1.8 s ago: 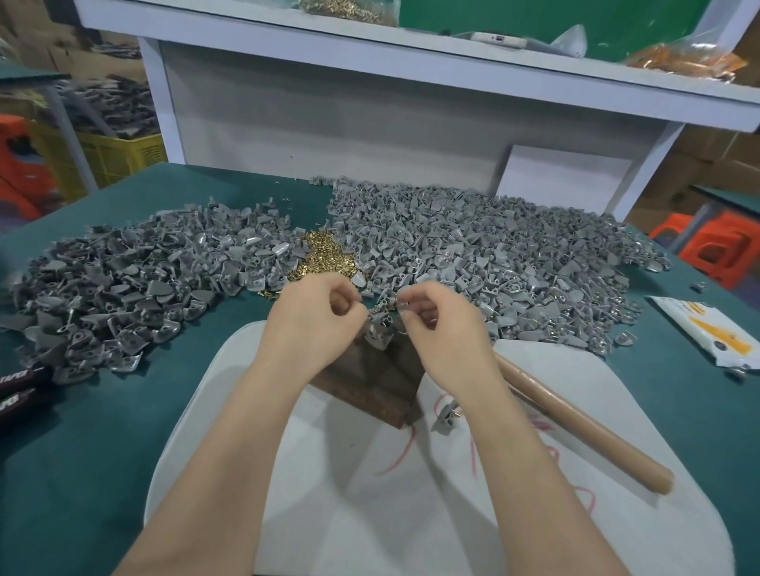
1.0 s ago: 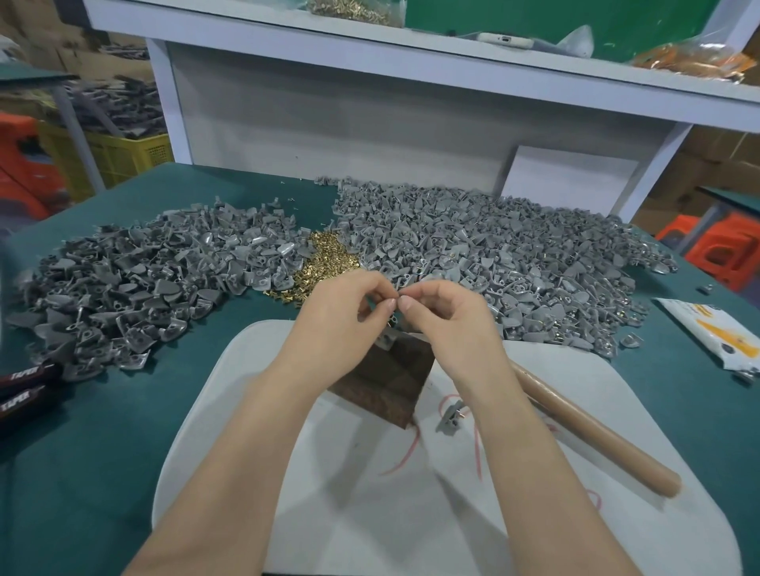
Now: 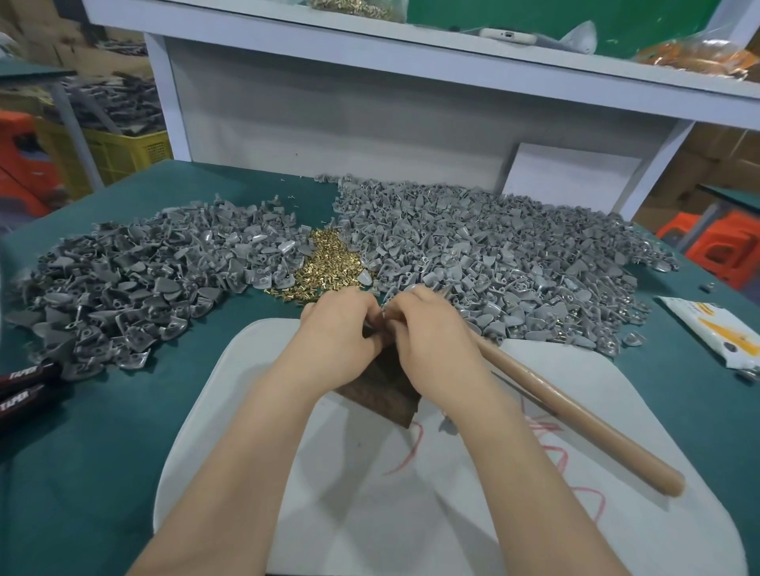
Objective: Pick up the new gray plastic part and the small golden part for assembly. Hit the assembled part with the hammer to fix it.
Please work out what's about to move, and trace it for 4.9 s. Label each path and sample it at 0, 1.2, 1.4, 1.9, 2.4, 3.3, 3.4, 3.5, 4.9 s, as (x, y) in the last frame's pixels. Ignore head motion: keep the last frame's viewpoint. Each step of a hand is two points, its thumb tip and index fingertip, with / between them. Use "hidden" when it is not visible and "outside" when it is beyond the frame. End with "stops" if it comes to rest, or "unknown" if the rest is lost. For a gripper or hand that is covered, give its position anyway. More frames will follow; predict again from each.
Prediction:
hammer with wooden handle: (546, 395) (546, 395) (546, 395) (546, 395) (546, 395) (541, 365) (525, 364) (497, 378) (486, 382)
right hand: (393, 317)/(386, 314) (397, 322)/(389, 324) (397, 323)/(388, 324) (398, 322)/(390, 323) (402, 316)/(389, 313) (456, 306)/(448, 255) (441, 312)/(420, 255) (425, 314)/(389, 285) (397, 315)/(386, 292)

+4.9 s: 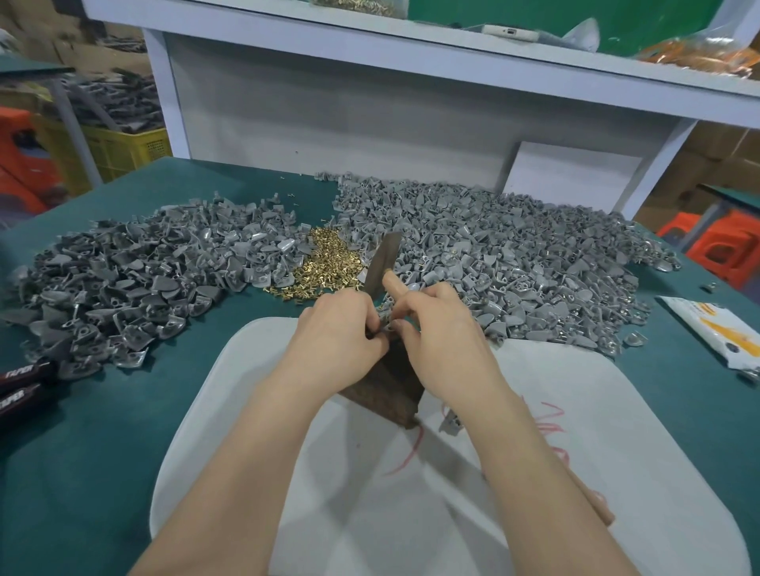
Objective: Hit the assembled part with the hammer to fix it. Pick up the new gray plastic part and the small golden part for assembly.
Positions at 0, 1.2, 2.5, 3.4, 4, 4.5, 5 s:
hammer with wooden handle: (487, 382) (494, 383) (520, 406) stops
small golden rivet: hidden hidden hidden (406, 297) (389, 324) stops
right hand: (397, 314)/(386, 291) (403, 308)/(377, 270) (414, 300)/(407, 293) (412, 303)/(402, 294) (389, 322)/(383, 323) (388, 320)/(388, 323) (392, 321)/(392, 326)

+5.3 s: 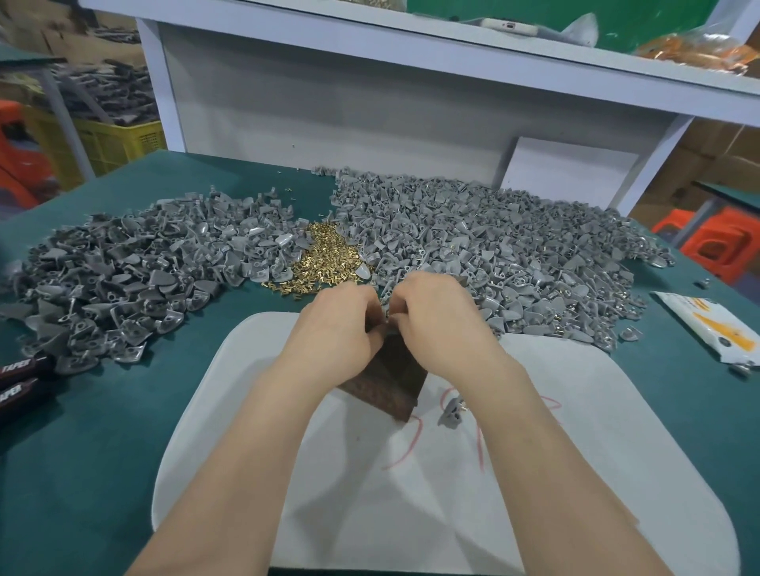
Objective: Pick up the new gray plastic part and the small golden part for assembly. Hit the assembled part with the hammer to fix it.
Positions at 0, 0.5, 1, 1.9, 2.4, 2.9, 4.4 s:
hammer with wooden handle: (520, 398) (520, 398) (520, 398) (520, 398) (520, 398) (539, 359) (479, 362)
right hand: (400, 307)/(390, 309) (395, 313)/(386, 318) (391, 315)/(384, 312) (397, 314)/(391, 317) (417, 299)/(410, 291) (466, 299)/(456, 272) (399, 313)/(393, 314)

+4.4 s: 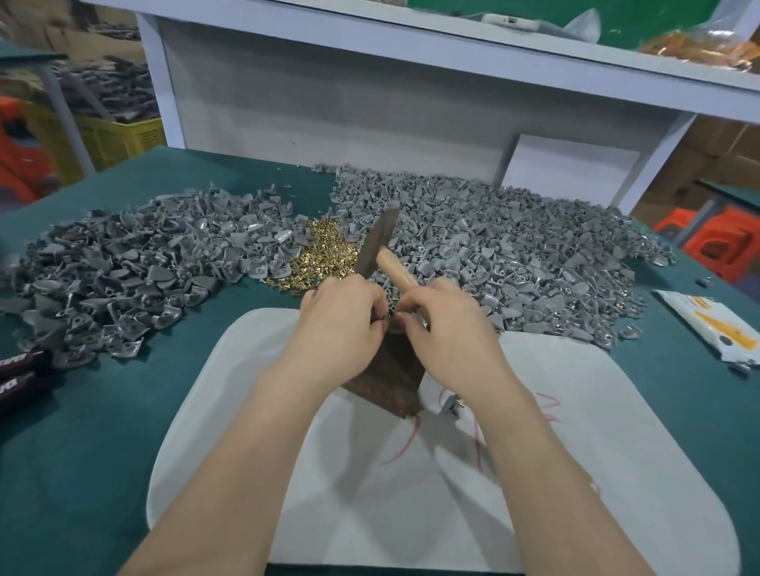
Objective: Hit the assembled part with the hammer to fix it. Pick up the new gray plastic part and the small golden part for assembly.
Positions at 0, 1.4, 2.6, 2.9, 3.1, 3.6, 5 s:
hammer with wooden handle: (477, 359) (537, 365) (510, 343) (546, 364) (536, 355) (519, 370) (524, 374)
small gray plastic part: (391, 319) (374, 311) (374, 308) (373, 311) (373, 308) (376, 297) hidden
left hand: (387, 311)/(388, 319) (363, 300)/(358, 310) (364, 296)/(355, 316) (363, 301)/(358, 314) (357, 299)/(355, 315) (370, 286)/(375, 292) (296, 232)/(307, 245)
right hand: (397, 309)/(391, 311) (432, 311)/(403, 271) (439, 283)/(421, 230) (433, 313)/(400, 273) (461, 285)/(452, 243) (421, 293)/(423, 275) (305, 248)/(299, 241)

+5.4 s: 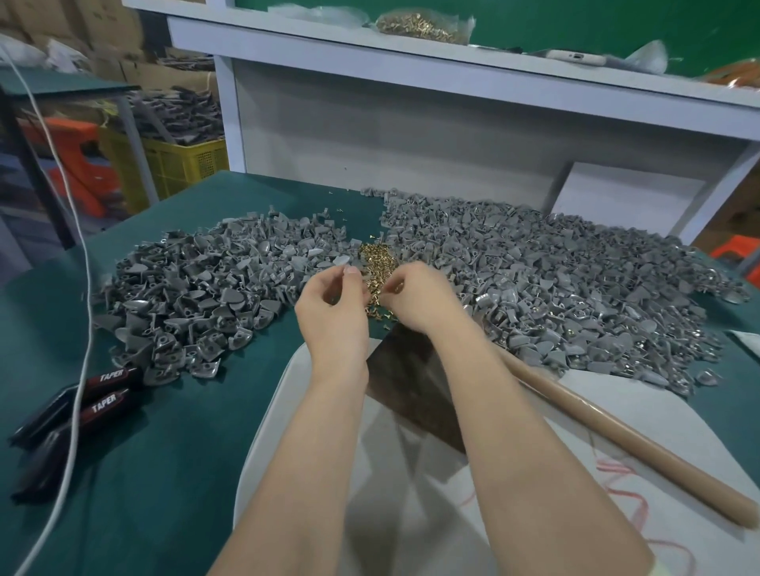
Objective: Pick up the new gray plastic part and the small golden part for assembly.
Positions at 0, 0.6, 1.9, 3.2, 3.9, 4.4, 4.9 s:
small gray plastic part: (344, 264) (378, 264) (452, 345) (458, 322) (468, 315) (454, 348) (452, 348)
small golden rivet: hidden hidden (458, 342) (471, 313) (477, 309) (458, 342) (455, 343)
left hand: (351, 269)/(355, 266) (371, 264)/(372, 259) (455, 339)/(456, 343) (457, 323)/(461, 314) (470, 315)/(479, 316) (457, 354)/(459, 355) (454, 351)/(451, 354)
right hand: (382, 294)/(380, 292) (369, 303)/(367, 307) (464, 341)/(449, 335) (470, 320)/(471, 308) (473, 314)/(469, 313) (460, 344)/(458, 348) (460, 339)/(455, 343)

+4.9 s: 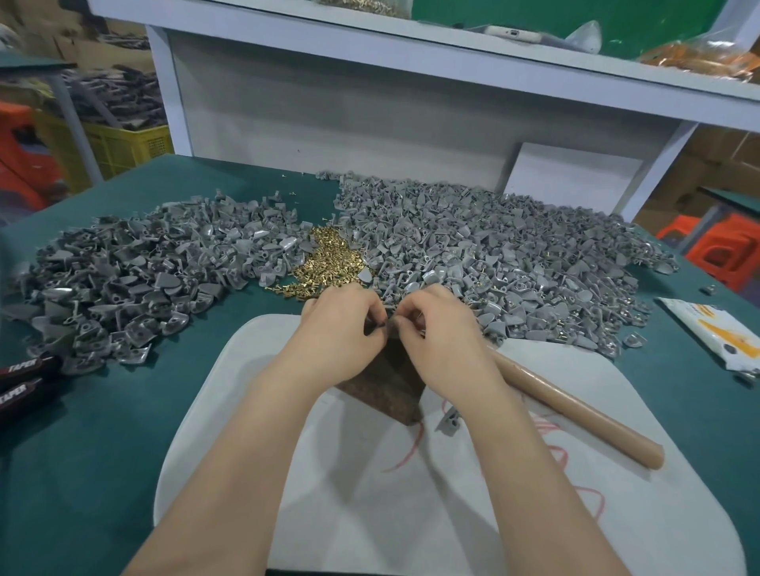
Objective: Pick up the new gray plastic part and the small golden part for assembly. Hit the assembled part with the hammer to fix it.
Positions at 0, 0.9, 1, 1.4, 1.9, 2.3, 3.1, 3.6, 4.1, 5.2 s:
hammer with wooden handle: (534, 386) (534, 386) (534, 386) (534, 386) (527, 387) (535, 366) (543, 353) (523, 387) (528, 378) (528, 378)
small gray plastic part: (389, 321) (390, 325) (390, 324) (390, 324) (392, 324) (381, 321) (382, 318) (382, 315) (377, 296) hidden
left hand: (392, 324)/(388, 326) (391, 323)/(384, 329) (391, 322)/(384, 328) (392, 321)/(385, 330) (381, 320)/(377, 328) (371, 314)/(364, 326) (369, 315)/(365, 322) (371, 312)/(367, 324) (373, 292)/(380, 289) (285, 245)/(293, 227)
right hand: (397, 312)/(394, 316) (400, 313)/(395, 316) (402, 311)/(396, 315) (400, 311)/(395, 315) (441, 334)/(455, 346) (454, 288)/(450, 250) (446, 281)/(436, 233) (424, 325)/(442, 318) (378, 295)/(371, 290) (296, 241)/(297, 232)

